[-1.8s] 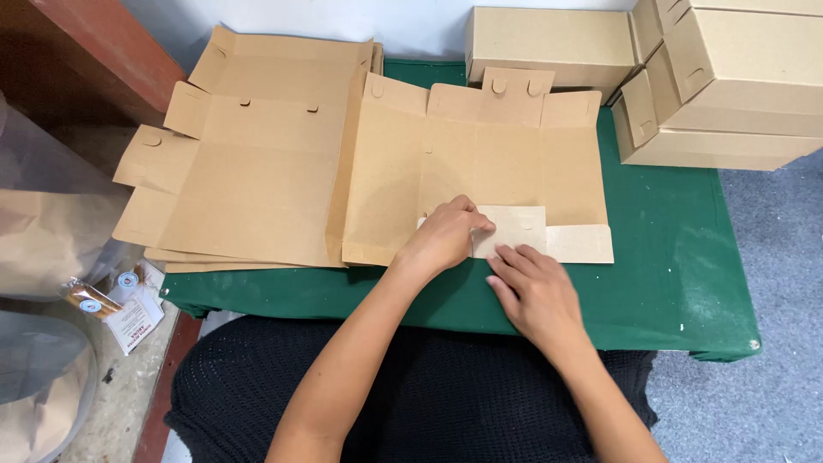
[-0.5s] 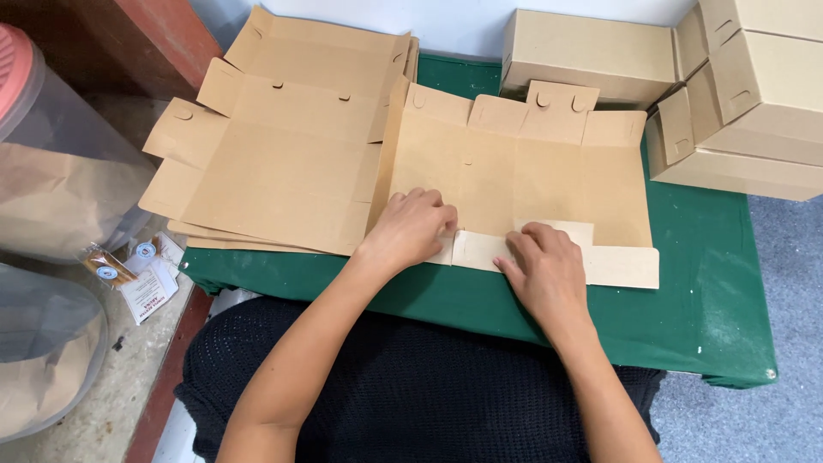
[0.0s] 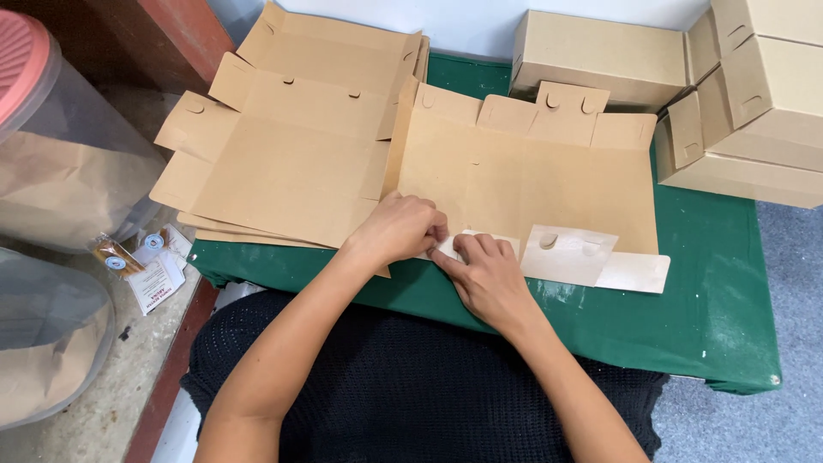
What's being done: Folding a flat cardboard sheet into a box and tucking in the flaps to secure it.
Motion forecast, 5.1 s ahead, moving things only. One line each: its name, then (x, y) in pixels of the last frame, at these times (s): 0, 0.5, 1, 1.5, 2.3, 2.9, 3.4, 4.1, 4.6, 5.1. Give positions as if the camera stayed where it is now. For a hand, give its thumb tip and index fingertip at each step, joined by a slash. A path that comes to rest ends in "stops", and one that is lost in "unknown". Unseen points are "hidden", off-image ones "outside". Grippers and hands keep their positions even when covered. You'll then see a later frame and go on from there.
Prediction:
brown cardboard box blank: (525, 186) (518, 186) (515, 188) (516, 186) (519, 188) (517, 184) (518, 184) (518, 186) (521, 187) (502, 197)
left hand: (432, 242)/(437, 242) (404, 220)/(418, 221) (353, 270)/(387, 243) (377, 242)/(389, 229) (389, 235)/(389, 229) (391, 233)/(392, 231) (452, 244)/(442, 238) (467, 254)/(442, 236) (501, 255)/(524, 229) (563, 267)/(562, 233)
right hand: (450, 270)/(436, 257) (418, 259)/(419, 250) (416, 260)/(414, 255) (417, 261)/(415, 255) (401, 271)/(381, 252) (443, 268)/(454, 267) (454, 263)/(457, 263) (561, 259)/(563, 280) (568, 279)/(579, 271) (598, 216)/(593, 208)

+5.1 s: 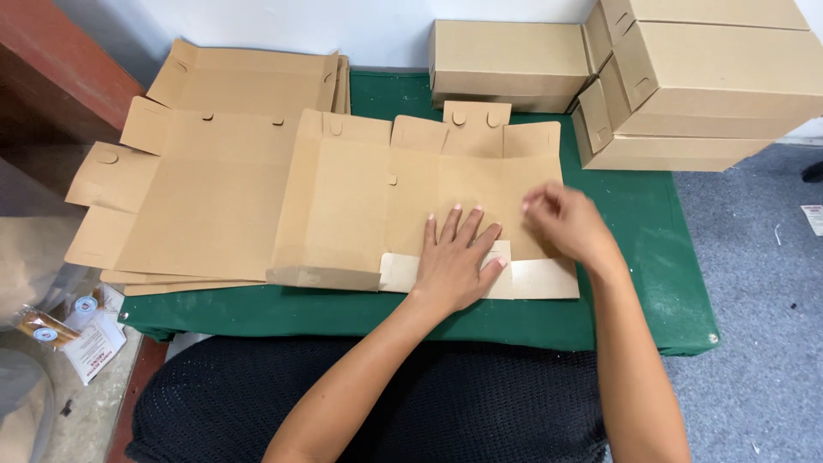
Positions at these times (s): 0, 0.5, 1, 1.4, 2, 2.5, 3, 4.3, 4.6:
brown cardboard box blank: (435, 203) (432, 206) (435, 204) (434, 205) (433, 206) (431, 209) (433, 217) stops
left hand: (501, 262)/(497, 229) (501, 264)/(496, 228) (517, 220)/(512, 179) (514, 221)/(510, 178) (518, 220)/(509, 180) (497, 179)/(497, 162) (469, 195)/(454, 172) (447, 193)/(442, 173) (425, 192)/(424, 183)
right hand: (527, 208)/(523, 200) (530, 156)/(531, 157) (523, 181)/(517, 168) (514, 176)/(504, 167) (502, 159)/(511, 119) (498, 155)/(499, 153) (490, 177)/(484, 164) (452, 177)/(437, 168) (449, 175)/(439, 167)

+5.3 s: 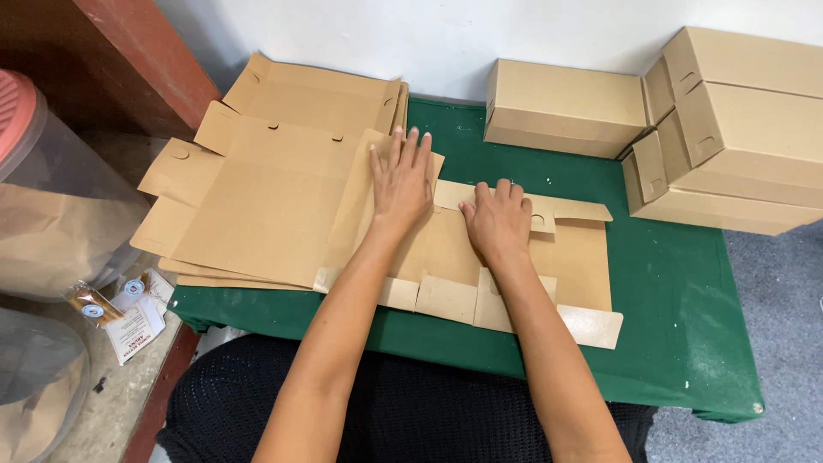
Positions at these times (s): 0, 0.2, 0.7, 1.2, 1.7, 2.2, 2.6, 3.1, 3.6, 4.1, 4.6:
left hand: (421, 179)/(428, 139) (426, 172)/(425, 161) (403, 185)/(415, 174) (372, 164)/(377, 161) (389, 196)/(393, 174) (403, 202)/(412, 175) (408, 202)/(415, 184) (409, 207)/(420, 186) (413, 203)/(416, 190) (405, 176)/(409, 149) (419, 197)/(411, 174)
right hand: (462, 205)/(482, 199) (461, 206)/(475, 193) (451, 206)/(437, 195) (452, 206)/(437, 196) (450, 200)/(432, 192) (420, 198)/(421, 183) (419, 195)/(426, 181) (432, 201)/(443, 189) (424, 203)/(432, 183) stops

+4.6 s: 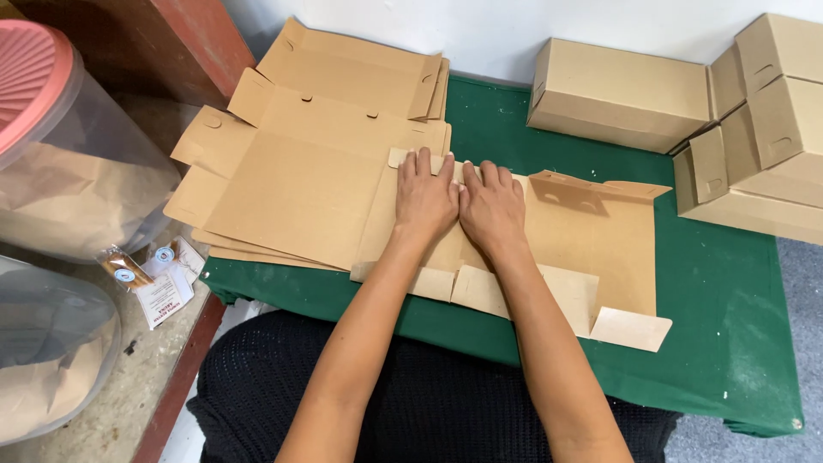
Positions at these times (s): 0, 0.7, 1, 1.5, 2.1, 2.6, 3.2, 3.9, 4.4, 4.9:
left hand: (455, 183)/(448, 158) (478, 182)/(451, 161) (484, 183)/(450, 161) (486, 186)/(462, 159) (485, 193)/(499, 184) (511, 199)/(508, 184) (554, 219)/(565, 190) (555, 218)/(563, 195) (557, 217)/(566, 194) (555, 217)/(558, 189)
right hand: (462, 189)/(467, 168) (499, 188)/(497, 177) (499, 185)/(500, 147) (540, 188)/(526, 178) (553, 194)/(549, 187) (550, 195)/(553, 184) (568, 187)/(562, 175) (571, 200)/(598, 195) (583, 200)/(602, 191) (585, 204)/(612, 193)

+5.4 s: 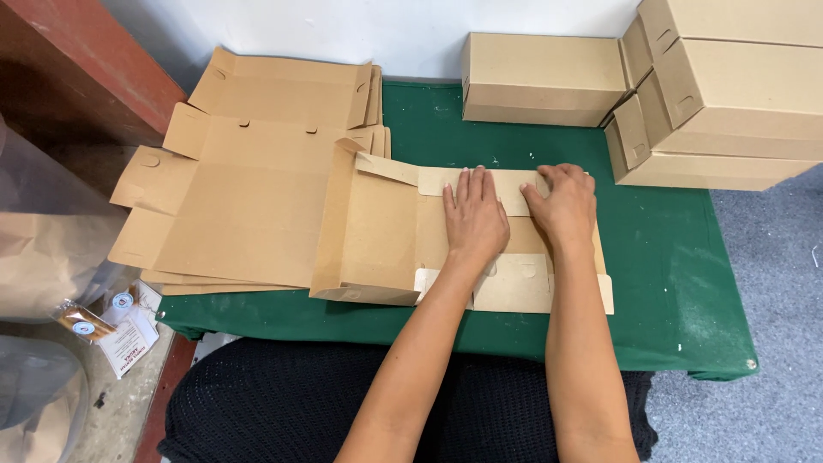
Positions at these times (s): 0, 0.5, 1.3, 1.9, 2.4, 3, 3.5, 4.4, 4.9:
brown cardboard box blank: (467, 233) (467, 232) (465, 231) (468, 230) (467, 173) (515, 151) (504, 167) (503, 176) (504, 176)
left hand: (496, 203)/(490, 176) (496, 203)/(492, 177) (487, 242)/(479, 216) (382, 274)/(396, 272) (383, 179)/(385, 179) (417, 94)/(453, 65) (469, 219)/(450, 156) (391, 223)/(404, 185) (404, 234)/(406, 187)
right hand: (525, 189)/(540, 173) (521, 185)/(517, 172) (506, 189)/(522, 170) (512, 196)/(537, 177) (570, 189)/(583, 184) (586, 219)/(611, 184) (540, 242)/(588, 188) (613, 245)/(606, 210) (591, 248)/(601, 208)

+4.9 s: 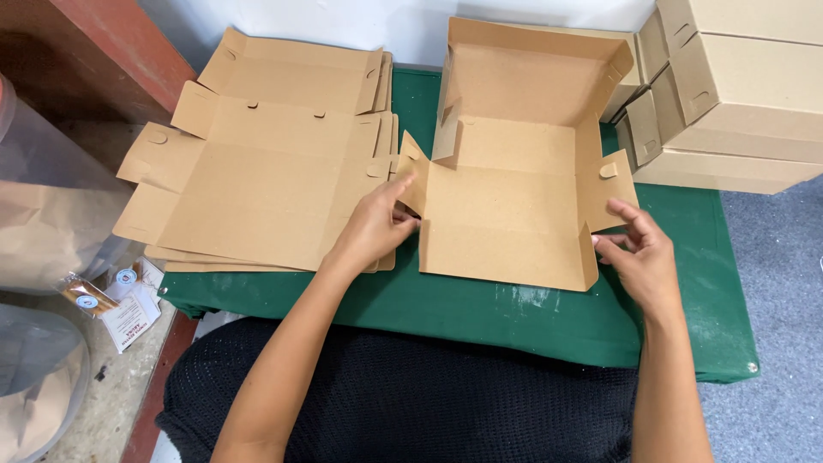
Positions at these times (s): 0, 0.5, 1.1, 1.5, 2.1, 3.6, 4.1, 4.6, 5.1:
brown cardboard box blank: (512, 165) (514, 163) (521, 152) stops
left hand: (409, 219)/(413, 173) (408, 244)/(420, 181) (422, 224)/(426, 202) (428, 223)/(425, 203) (425, 225)/(426, 216) (422, 200)/(410, 177) (422, 196)/(420, 189) (421, 198)/(413, 176) (429, 188)/(432, 196)
right hand: (596, 241)/(609, 202) (593, 270)/(607, 207) (600, 229)/(601, 223) (624, 247)/(635, 226) (428, 207)/(435, 205) (434, 200)/(437, 212) (439, 197)/(443, 211) (441, 199)/(443, 211) (438, 193)/(442, 210)

